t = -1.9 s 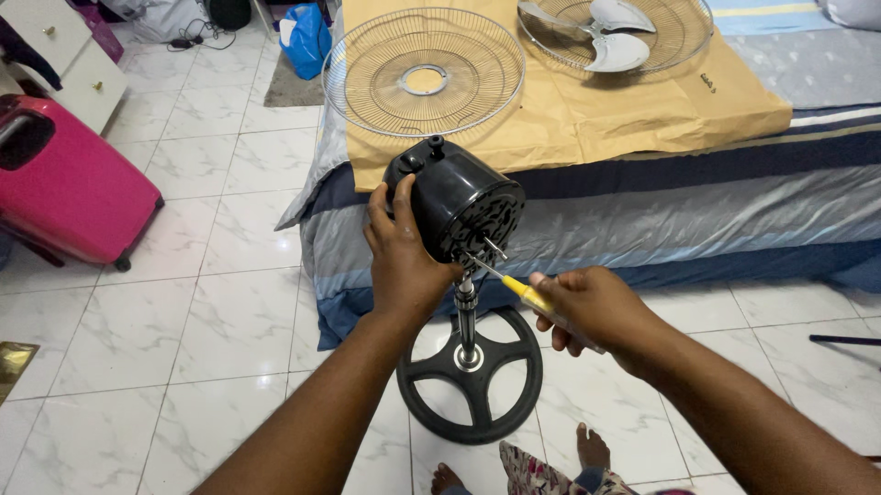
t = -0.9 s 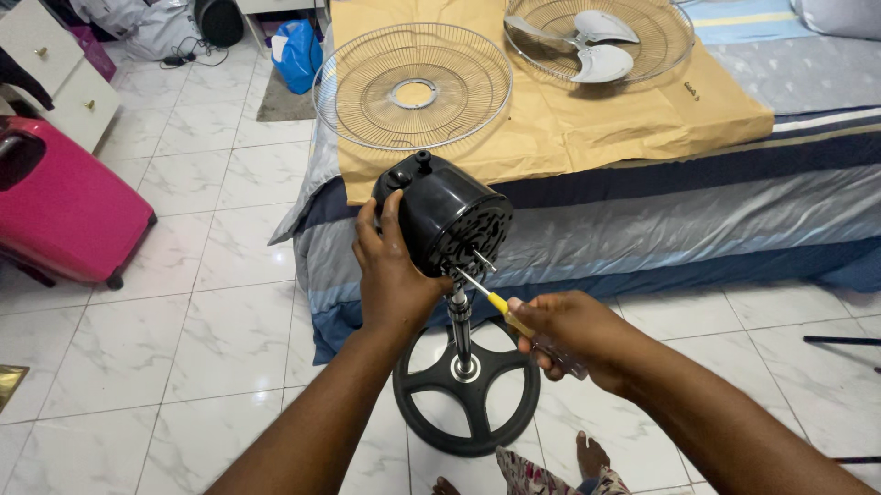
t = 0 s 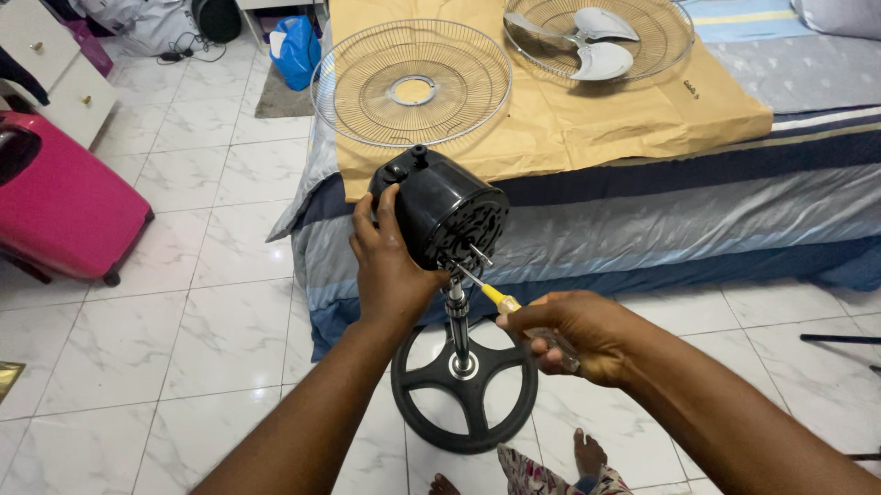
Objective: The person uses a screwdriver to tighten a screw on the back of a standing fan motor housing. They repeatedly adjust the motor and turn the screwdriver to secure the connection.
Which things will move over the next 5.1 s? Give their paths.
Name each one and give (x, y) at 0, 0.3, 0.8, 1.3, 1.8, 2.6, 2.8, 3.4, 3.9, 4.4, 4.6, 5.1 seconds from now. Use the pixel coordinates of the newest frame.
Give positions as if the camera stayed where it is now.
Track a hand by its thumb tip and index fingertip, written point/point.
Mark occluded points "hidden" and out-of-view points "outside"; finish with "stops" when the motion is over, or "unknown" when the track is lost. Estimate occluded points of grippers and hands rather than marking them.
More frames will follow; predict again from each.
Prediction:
yellow-handled screwdriver: (502, 301) (502, 303) (499, 309) (498, 310) (498, 312) (507, 303) (509, 301) (630, 267) (674, 137) (663, 86) (647, 78) (630, 94)
left hand: (451, 277)/(394, 185) (450, 277)/(391, 186) (454, 270)/(395, 183) (451, 275)/(392, 185) (430, 291)/(393, 184) (445, 282)/(394, 184) (450, 279)/(397, 186) (461, 301)/(367, 235) (530, 321)/(521, 330) (538, 124)/(523, 120) (513, 128)/(503, 127) (488, 158)/(488, 160)
right hand: (506, 319)/(516, 319) (505, 315)/(516, 323) (499, 331)/(512, 324) (506, 305)/(503, 332) (506, 300)/(498, 329) (510, 303)/(524, 315) (513, 310)/(527, 317) (632, 274)/(636, 286) (680, 149)/(680, 154) (665, 91)/(667, 102) (650, 79)/(649, 92) (633, 96)/(633, 108)

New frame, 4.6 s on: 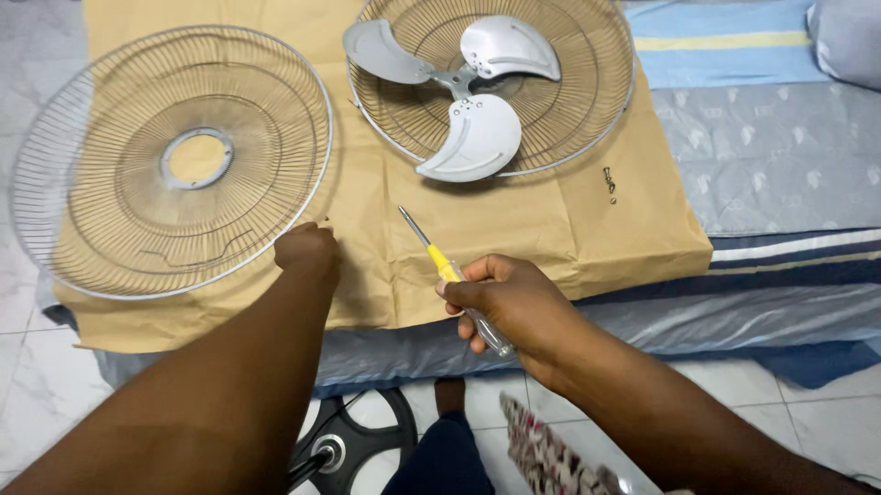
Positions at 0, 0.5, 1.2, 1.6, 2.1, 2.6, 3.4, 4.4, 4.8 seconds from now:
yellow-handled screwdriver: (447, 272) (452, 258) (416, 429) outside outside outside outside outside outside
small metal screw: (326, 219) hidden hidden outside outside outside outside outside outside
left hand: (332, 229)/(320, 223) (330, 237)/(328, 241) (340, 376)/(343, 358) outside outside outside outside outside outside
right hand: (443, 287)/(454, 292) (448, 272)/(456, 279) (428, 467)/(441, 452) outside outside outside outside outside outside

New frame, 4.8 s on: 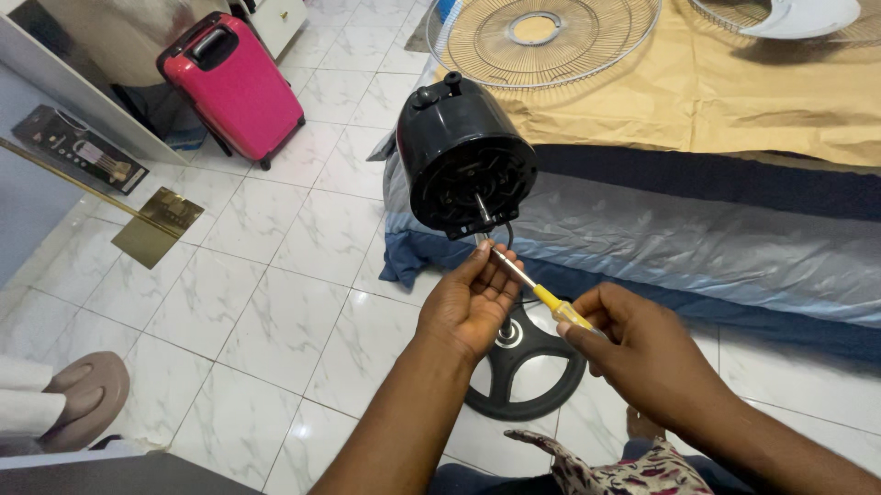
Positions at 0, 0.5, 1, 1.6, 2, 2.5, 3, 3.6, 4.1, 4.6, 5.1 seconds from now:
yellow-handled screwdriver: (557, 307) (532, 278) (520, 264) (515, 261) (518, 257) (517, 259) (517, 261) (515, 254) (512, 255) (511, 255) (538, 272)
small metal screw: (491, 247) (477, 219) hidden hidden hidden hidden hidden hidden hidden hidden hidden
left hand: (482, 249)/(490, 247) (469, 223)/(476, 221) (456, 215)/(467, 212) (459, 208)/(469, 210) stops
right hand: (555, 326)/(569, 327) (530, 294)/(544, 299) (523, 282)/(534, 279) (516, 281)/(525, 282) (519, 276)/(535, 275) (512, 273)/(527, 278) (511, 272)/(515, 288) (514, 256)/(520, 291) (499, 267)/(517, 281) (498, 268)/(511, 284) (529, 290)/(543, 297)

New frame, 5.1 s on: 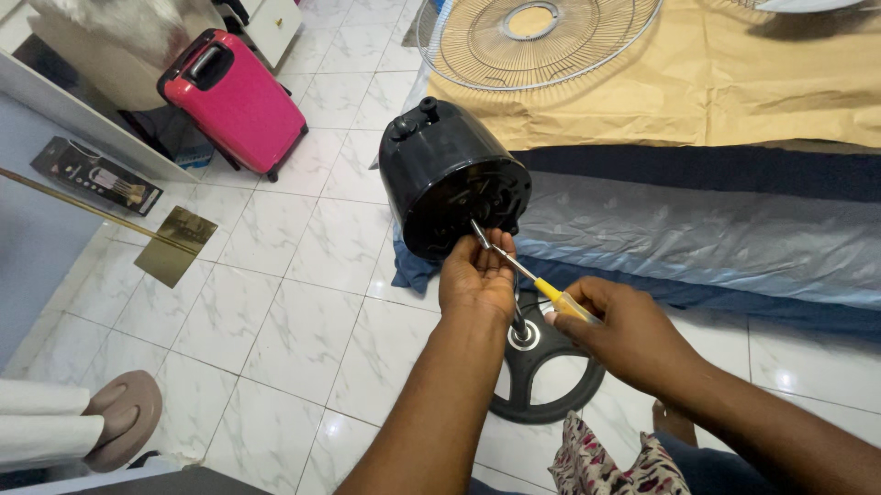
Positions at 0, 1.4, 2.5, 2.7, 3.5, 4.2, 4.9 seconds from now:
yellow-handled screwdriver: (555, 296) (555, 293) (539, 230) (539, 228) (547, 292) (536, 285) (539, 280)
small metal screw: hidden (484, 254) (508, 248) (509, 247) (484, 237) hidden hidden
left hand: (471, 234)/(482, 233) (468, 241)/(471, 246) (500, 249)/(503, 250) (504, 251)/(505, 251) (470, 239)/(475, 238) (470, 239)/(474, 241) (473, 233)/(478, 238)
right hand: (547, 317)/(563, 321) (556, 318)/(571, 314) (516, 249)/(519, 245) (516, 249)/(517, 239) (533, 315)/(540, 313) (527, 303)/(536, 304) (530, 301)/(542, 298)

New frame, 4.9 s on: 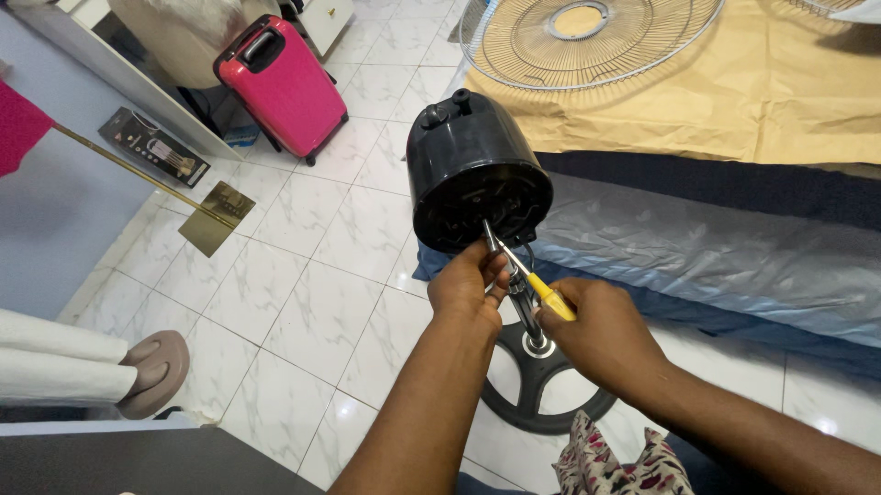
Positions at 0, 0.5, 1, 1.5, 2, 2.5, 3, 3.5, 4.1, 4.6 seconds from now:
yellow-handled screwdriver: (545, 293) (537, 293) (538, 293) (529, 294) (525, 291) (687, 326) outside outside outside outside
standing fan with black motor housing: (478, 172) (478, 171) (473, 173) (469, 172) (470, 174) (468, 215) stops
left hand: (485, 237)/(490, 243) (483, 238)/(488, 242) (481, 235)/(490, 238) (476, 237)/(484, 240) (477, 231)/(485, 233) (476, 310)/(487, 310) (539, 441)/(544, 445) outside (653, 491)/(649, 492) outside/(662, 484)
right hand: (533, 313)/(547, 311) (524, 311)/(533, 321) (526, 311)/(537, 305) (509, 307)/(516, 328) (508, 298)/(525, 325) (677, 345)/(691, 351) outside outside outside outside

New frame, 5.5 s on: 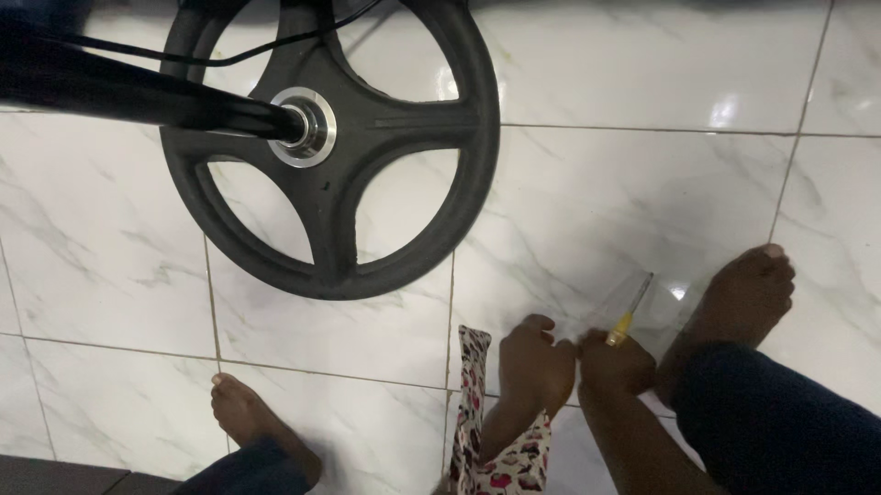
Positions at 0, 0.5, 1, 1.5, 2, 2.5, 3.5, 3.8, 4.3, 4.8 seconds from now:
yellow-handled screwdriver: (619, 330) (588, 291) hidden hidden hidden hidden hidden hidden hidden hidden
small metal screw: (546, 328) (522, 318) hidden hidden hidden hidden hidden hidden hidden hidden
left hand: (553, 355)/(539, 335) (516, 309)/(520, 311) unknown
right hand: (587, 335)/(595, 332) (527, 317)/(535, 304) unknown

